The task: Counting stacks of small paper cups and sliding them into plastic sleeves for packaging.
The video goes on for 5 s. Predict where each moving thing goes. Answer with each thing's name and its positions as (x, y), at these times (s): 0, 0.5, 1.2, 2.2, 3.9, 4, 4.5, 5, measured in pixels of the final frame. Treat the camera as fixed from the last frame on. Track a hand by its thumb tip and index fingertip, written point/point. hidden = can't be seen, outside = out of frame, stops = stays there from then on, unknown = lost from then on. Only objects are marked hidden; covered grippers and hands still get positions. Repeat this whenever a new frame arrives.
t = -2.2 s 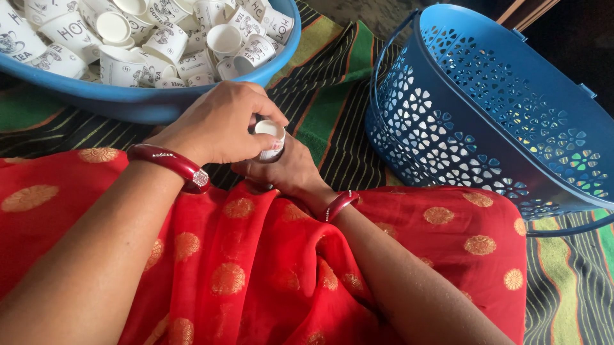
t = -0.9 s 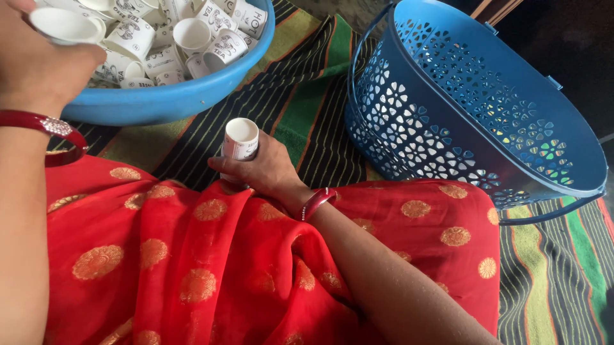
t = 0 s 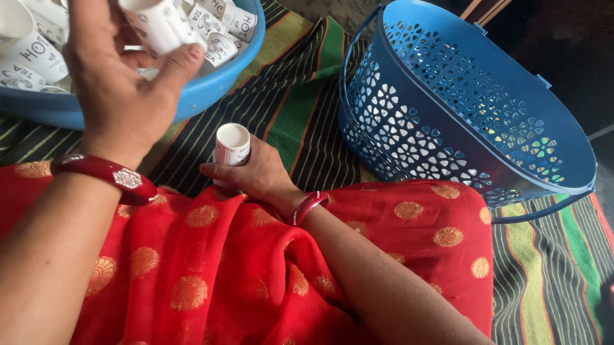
white printed paper cup: (161, 26) (246, 123) (235, 137) hidden hidden hidden hidden hidden
white printed paper cup: hidden hidden hidden hidden (52, 33) (59, 30) (163, 41) (239, 83)
left hand: (193, 54)/(141, 1) (261, 147)/(267, 96) (254, 129)/(254, 102) (87, 76)/(40, 38) (81, 51)/(60, 48) (82, 44)/(61, 47) (167, 64)/(139, 30) (262, 100)/(239, 41)

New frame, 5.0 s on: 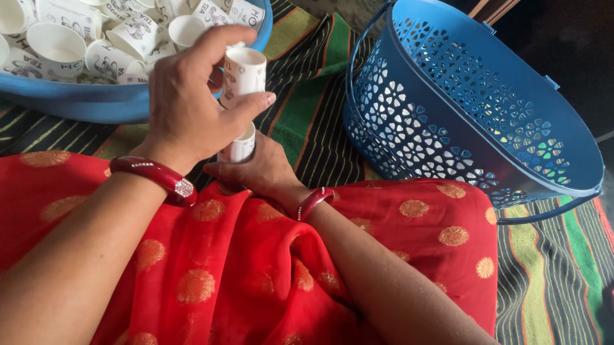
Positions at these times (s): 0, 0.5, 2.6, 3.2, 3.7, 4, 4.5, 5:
white printed paper cup: (244, 77) (249, 109) hidden hidden hidden hidden hidden hidden
white printed paper cup: hidden hidden hidden hidden (76, 17) (170, 28) (244, 113) (240, 134)
left hand: (266, 95)/(244, 34) (265, 124)/(264, 83) unknown
right hand: (209, 170)/(225, 143) (207, 166)/(220, 151) (206, 174)/(224, 148) (207, 173)/(227, 149) (207, 172)/(226, 146) (208, 173)/(227, 149) (205, 169)/(218, 154) (216, 173)/(221, 145)

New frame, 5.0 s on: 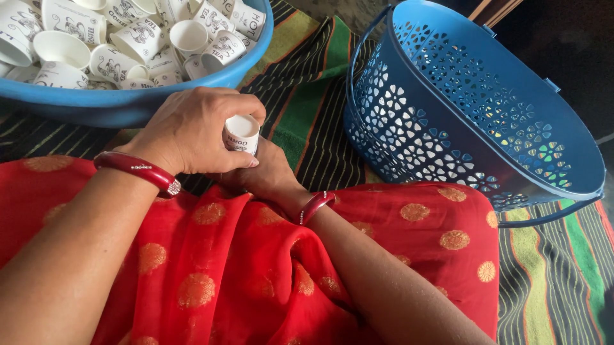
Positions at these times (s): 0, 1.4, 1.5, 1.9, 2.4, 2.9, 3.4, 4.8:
white printed paper cup: (62, 50) (62, 50) (62, 50) (77, 70) (51, 52) (180, 52) (224, 97) (233, 135)
left hand: (251, 159)/(254, 123) (85, 69)/(33, 36) (83, 69)/(29, 34) (75, 56)/(40, 43) (96, 30)/(75, 39) (194, 77)/(174, 42) (240, 118)/(226, 76) (230, 163)/(241, 121)
right hand: (217, 174)/(222, 146) (204, 176)/(221, 149) stops

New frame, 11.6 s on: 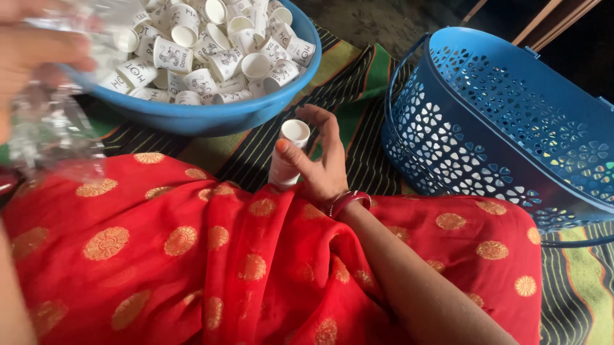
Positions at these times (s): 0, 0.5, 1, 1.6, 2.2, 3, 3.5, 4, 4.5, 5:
clear plastic sleeve: hidden (282, 131) (290, 133) (233, 85) (227, 86) (248, 72) (246, 80) (271, 85) (274, 94) (275, 102)
right hand: (278, 149)/(307, 110) (388, 77)/(356, 61) (369, 86)/(370, 78) (352, 100)/(348, 105) (331, 113)/(326, 106) (375, 83)/(369, 74) (376, 82)/(375, 80) (397, 75)/(402, 75) (375, 100)/(381, 66) (380, 112)/(385, 62)

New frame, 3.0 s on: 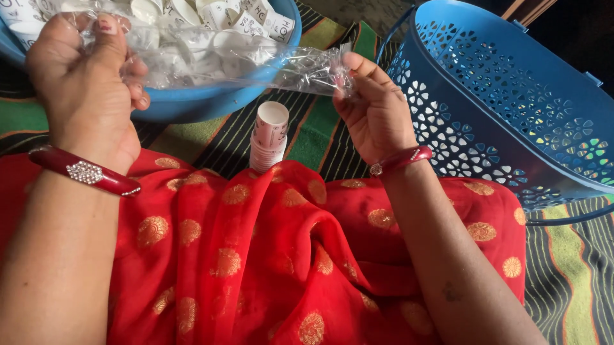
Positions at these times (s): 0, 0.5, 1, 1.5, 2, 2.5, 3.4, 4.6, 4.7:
clear plastic sleeve: (221, 58) (219, 67) (247, 73) (251, 83) (252, 91) (257, 53) (448, 122) (246, 34) (243, 30)
left hand: (112, 16)/(114, 29) (111, 19)/(109, 23) (139, 37)/(142, 64) (148, 57)/(143, 71) (144, 59)/(155, 95) (146, 51)/(148, 52) (271, 52)/(276, 57) (234, 46)/(245, 38) (227, 41)/(238, 35)
right hand: (358, 70)/(352, 60) (359, 69)/(359, 67) (381, 61)/(387, 61) (359, 87)/(365, 51) (365, 100)/(368, 47) (384, 88)/(396, 17) (356, 42)/(322, 31) unknown

